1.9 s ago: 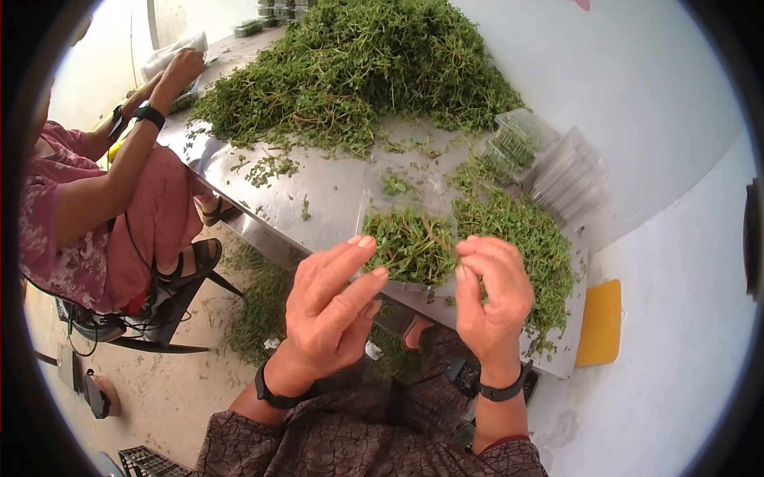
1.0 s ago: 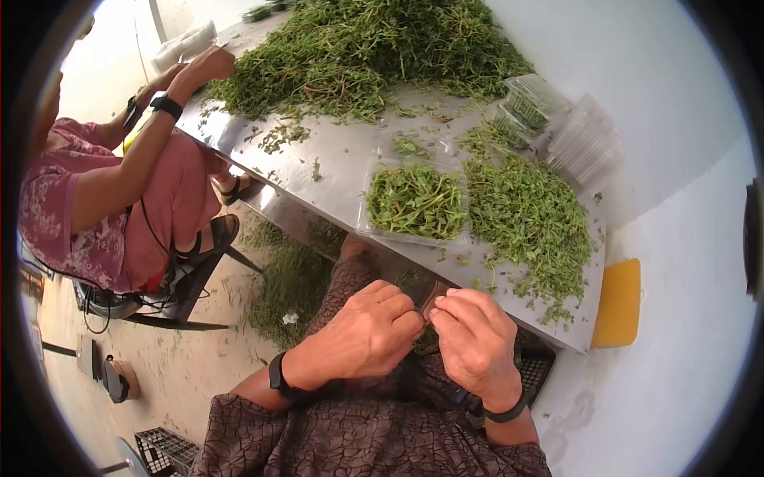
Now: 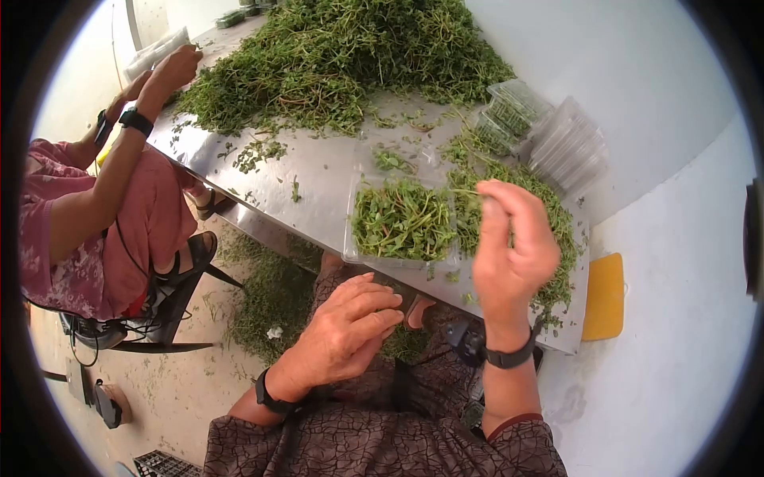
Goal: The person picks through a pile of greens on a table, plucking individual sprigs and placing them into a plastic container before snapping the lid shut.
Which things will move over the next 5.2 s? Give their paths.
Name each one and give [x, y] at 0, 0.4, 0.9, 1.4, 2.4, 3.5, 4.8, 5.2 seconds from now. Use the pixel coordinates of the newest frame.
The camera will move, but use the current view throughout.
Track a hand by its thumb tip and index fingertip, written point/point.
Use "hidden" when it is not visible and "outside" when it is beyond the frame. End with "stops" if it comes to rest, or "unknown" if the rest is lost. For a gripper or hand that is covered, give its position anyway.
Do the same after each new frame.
left hand: [385, 332]/[399, 316] [370, 321]/[384, 306] [388, 333]/[404, 323] [387, 346]/[402, 334] [378, 349]/[391, 336] [364, 333]/[376, 324] [366, 320]/[370, 315] [368, 321]/[371, 316]
right hand: [486, 201]/[488, 189] [508, 244]/[509, 229] [521, 271]/[524, 250] [488, 296]/[491, 288] [526, 246]/[529, 247] [541, 272]/[546, 261] [529, 222]/[534, 226] [517, 220]/[521, 229]

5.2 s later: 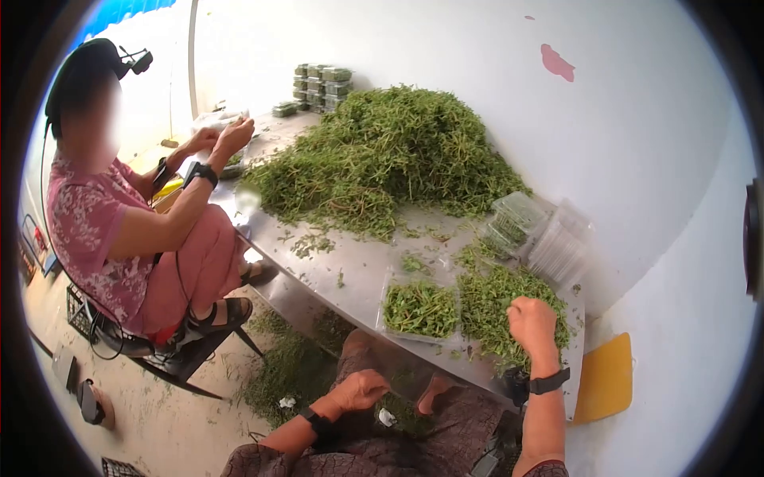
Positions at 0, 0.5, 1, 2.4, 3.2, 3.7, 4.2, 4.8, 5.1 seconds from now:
thin green sprig: hidden [511, 328] [430, 343] [440, 343] [441, 384] [438, 386] [470, 320] hidden hidden
left hand: [383, 392]/[386, 389] [392, 386]/[396, 384] [379, 376]/[385, 372] [407, 356]/[419, 336] [428, 387]/[437, 377] [426, 387]/[439, 378] [405, 319]/[419, 308] [365, 313]/[368, 290] [368, 306]/[372, 293]
right hand: [512, 308]/[515, 316] [531, 304]/[524, 308] [476, 296]/[477, 285] [450, 352]/[454, 351] [446, 386]/[448, 373] [444, 389]/[443, 381] [476, 322]/[477, 312] [455, 354]/[458, 346] [436, 359]/[435, 354]

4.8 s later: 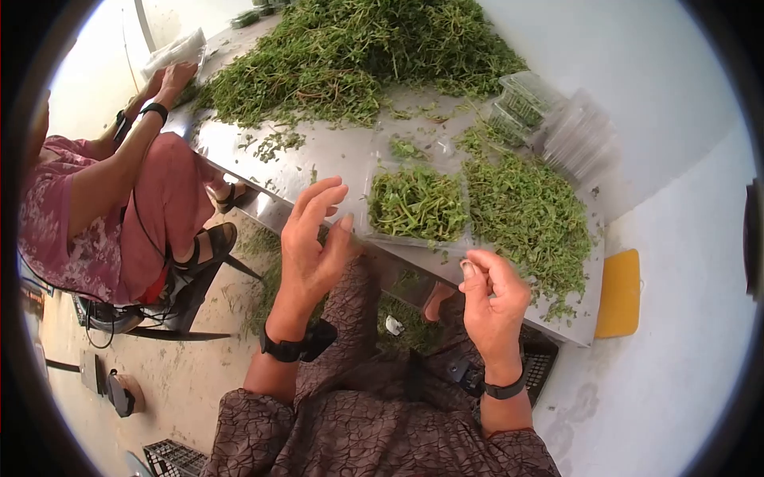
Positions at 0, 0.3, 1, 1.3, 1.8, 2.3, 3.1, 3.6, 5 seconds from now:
clear plastic clamshell container: [417, 199] [417, 199] [412, 216] [411, 214] [411, 213] [405, 218] [415, 226] [424, 229] [425, 231]
left hand: [344, 219]/[343, 188] [346, 209]/[352, 191] [370, 264]/[362, 241] [315, 228]/[335, 219] [319, 186]/[330, 176] [329, 235]/[331, 199] [399, 289]/[351, 210] [416, 295]/[380, 229] [416, 292]/[392, 237]
right hand: [464, 267]/[468, 255] [441, 273]/[439, 265] [454, 258]/[463, 246] [452, 260]/[463, 236] [450, 252]/[451, 235] [461, 237]/[475, 207] [454, 270]/[470, 237] [460, 269]/[475, 231] [459, 287]/[456, 272]

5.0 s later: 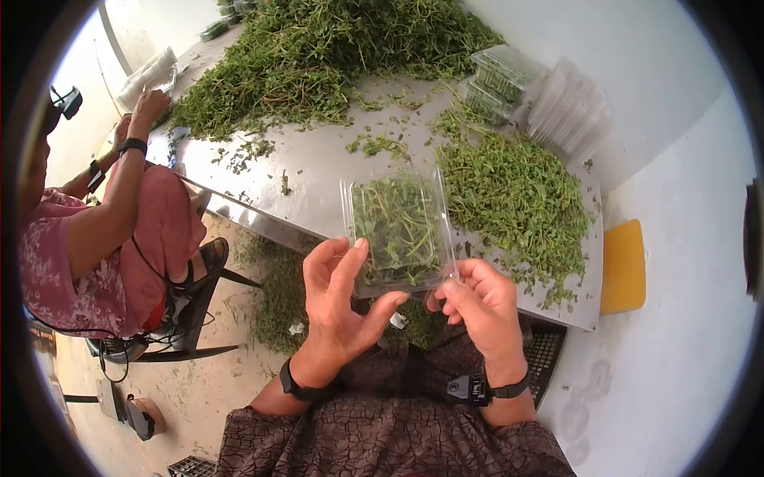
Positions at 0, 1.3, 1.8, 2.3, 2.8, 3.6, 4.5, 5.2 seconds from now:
clear plastic clamshell container: [398, 230] [397, 374] [396, 383] [393, 370] [393, 370] [394, 374] [393, 380] [396, 383]
left hand: [400, 294]/[364, 241] [336, 366]/[349, 350] [353, 375]/[352, 361] [346, 361]/[355, 358] [352, 350]/[356, 333] [354, 352]/[350, 350] [343, 365]/[354, 353] [344, 370]/[360, 362]
right hand: [444, 285]/[440, 268] [457, 348]/[452, 348] [458, 352]/[455, 342] [452, 350]/[452, 340] [450, 351]/[449, 340] [450, 362]/[451, 358] [450, 379]/[445, 370] [457, 384]/[450, 377]

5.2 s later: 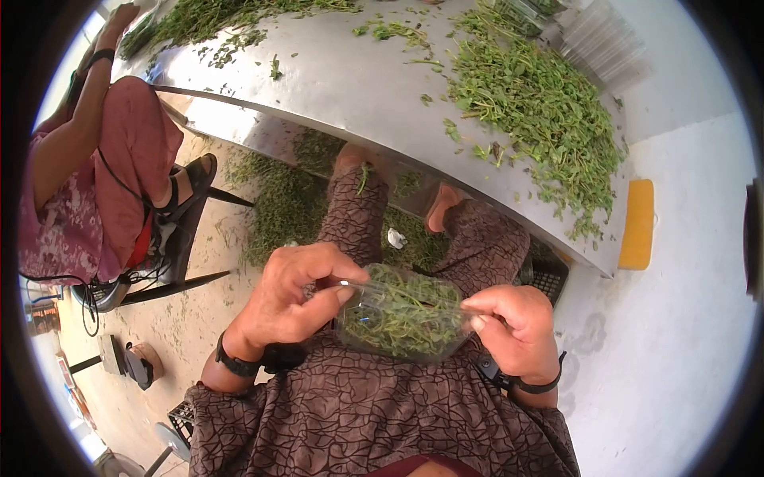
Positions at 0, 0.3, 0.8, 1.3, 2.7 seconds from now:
clear plastic clamshell container: [403, 312] [401, 313] [405, 311] [406, 309] outside
left hand: [339, 293]/[359, 282] [340, 291]/[360, 280] [344, 283]/[361, 277] [358, 267]/[369, 264] [384, 224]/[388, 224]
right hand: [476, 318]/[470, 309] [472, 316]/[469, 305] [468, 300]/[465, 296] [462, 293]/[456, 281] [663, 50]/[644, 44]

